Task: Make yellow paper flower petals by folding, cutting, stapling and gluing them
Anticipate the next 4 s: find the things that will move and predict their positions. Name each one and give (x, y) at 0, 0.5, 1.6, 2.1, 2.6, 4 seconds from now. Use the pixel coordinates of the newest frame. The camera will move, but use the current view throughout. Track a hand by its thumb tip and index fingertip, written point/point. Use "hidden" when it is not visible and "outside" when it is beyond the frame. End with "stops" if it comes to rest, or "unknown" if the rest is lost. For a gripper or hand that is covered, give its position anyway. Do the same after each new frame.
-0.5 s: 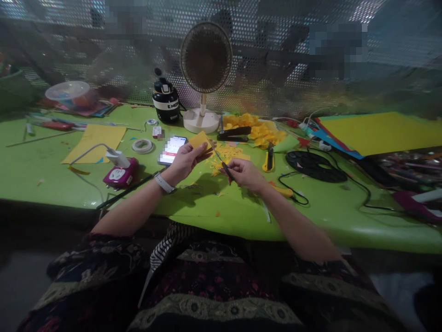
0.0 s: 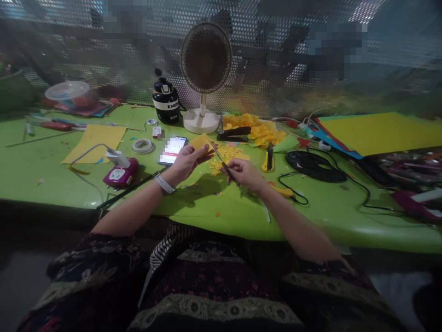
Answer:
small folded yellow paper: (201, 144) (201, 144) (205, 148) (205, 148) (205, 156) (199, 171)
dark-handled scissors: (224, 164) (223, 165) (224, 164) (224, 164) (222, 169) (245, 149)
left hand: (210, 145)/(211, 145) (206, 142)/(208, 145) (211, 146)/(211, 150) (208, 144)/(212, 147) (204, 146)/(211, 142) (207, 156)/(208, 150)
right hand: (217, 170)/(227, 173) (217, 170)/(226, 173) (216, 170)/(226, 173) (217, 170)/(226, 173) (214, 171)/(223, 176) (240, 153)/(247, 157)

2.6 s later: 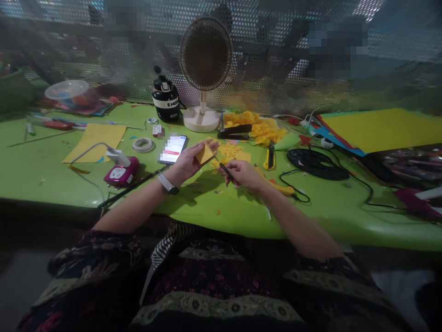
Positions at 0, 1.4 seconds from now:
small folded yellow paper: (205, 154) (200, 169)
dark-handled scissors: (223, 167) (246, 147)
left hand: (204, 144)/(212, 140) (208, 154)/(209, 148)
right hand: (214, 169)/(224, 175) (241, 151)/(248, 155)

